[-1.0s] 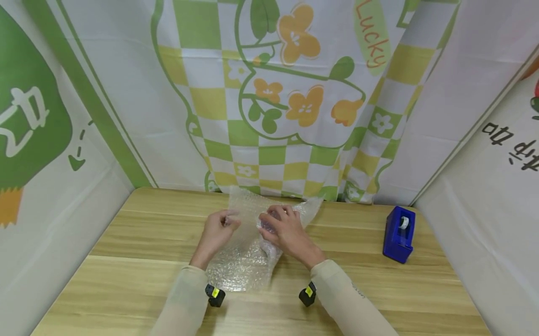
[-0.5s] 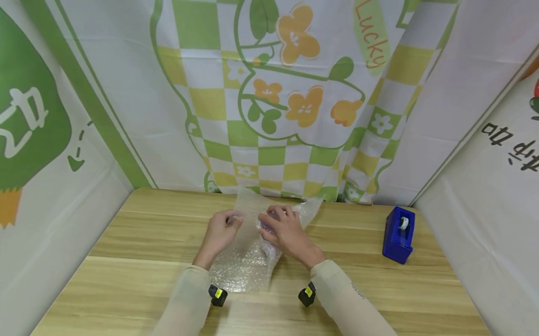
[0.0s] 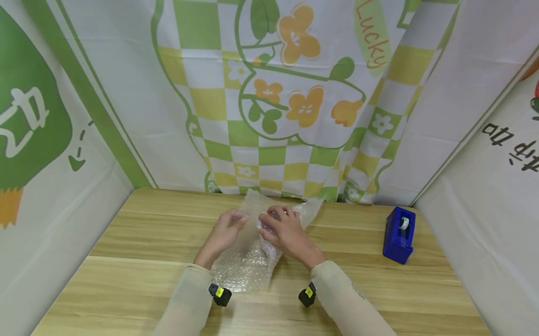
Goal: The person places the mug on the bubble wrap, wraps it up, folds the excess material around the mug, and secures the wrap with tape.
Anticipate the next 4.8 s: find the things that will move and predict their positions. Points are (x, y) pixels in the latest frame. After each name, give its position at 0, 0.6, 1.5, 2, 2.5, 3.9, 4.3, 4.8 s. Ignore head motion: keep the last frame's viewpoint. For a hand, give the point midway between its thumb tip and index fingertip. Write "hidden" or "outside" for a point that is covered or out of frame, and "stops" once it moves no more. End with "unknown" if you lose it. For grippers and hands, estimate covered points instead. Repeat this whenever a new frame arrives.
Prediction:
clear bubble wrap sheet: (256, 241) (258, 242) (267, 241) (270, 241) (271, 241) (275, 235) stops
left hand: (240, 216) (245, 219) (259, 219) (260, 221) (260, 223) (267, 221) stops
right hand: (252, 223) (254, 221) (267, 216) (271, 214) (279, 216) (284, 231) stops

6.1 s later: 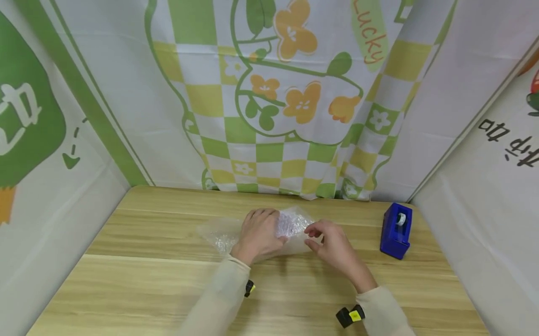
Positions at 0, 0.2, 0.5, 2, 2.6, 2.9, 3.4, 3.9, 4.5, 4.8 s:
right hand: (297, 237) (295, 244) (294, 245) (292, 250) (290, 250) (294, 246) (298, 235) (300, 223) (295, 233) (294, 235)

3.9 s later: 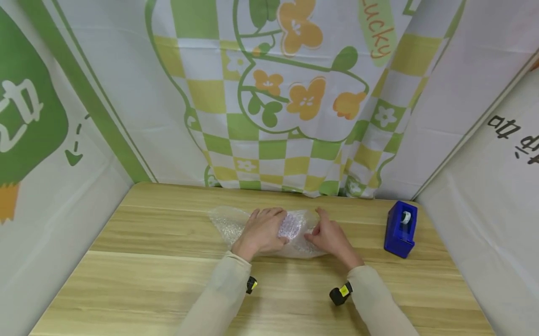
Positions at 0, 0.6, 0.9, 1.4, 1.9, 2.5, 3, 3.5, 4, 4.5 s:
right hand: (303, 221) (298, 232) (297, 233) (297, 239) (302, 233) (305, 233) (304, 226) (301, 218) (302, 216) (303, 213)

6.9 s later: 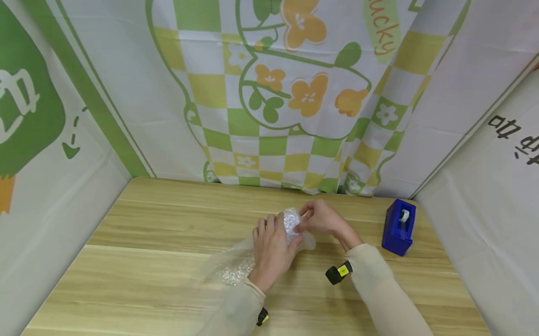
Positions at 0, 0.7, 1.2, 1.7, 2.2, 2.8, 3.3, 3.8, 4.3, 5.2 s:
pale purple mug: (288, 229) (289, 229) (289, 229) (290, 232) (290, 235) (292, 240) (290, 244) (286, 244) (285, 242) (281, 241)
left hand: (286, 224) (285, 222) (285, 223) (285, 224) (279, 233) (276, 246) (270, 238) (265, 232) (271, 239) (272, 242)
right hand: (290, 221) (291, 222) (285, 216) (287, 224) (292, 234) (289, 233) (292, 241) (291, 247) (289, 247) (285, 255)

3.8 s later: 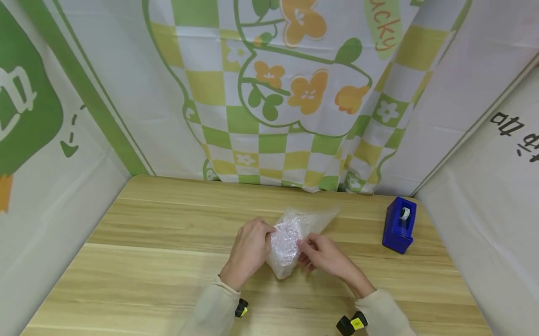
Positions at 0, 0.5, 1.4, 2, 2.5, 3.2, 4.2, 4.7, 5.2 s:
left hand: (264, 231) (270, 237) stops
right hand: (290, 245) (288, 246) (285, 253) (295, 247) (294, 248) (294, 249) (294, 254) (298, 234) (293, 233)

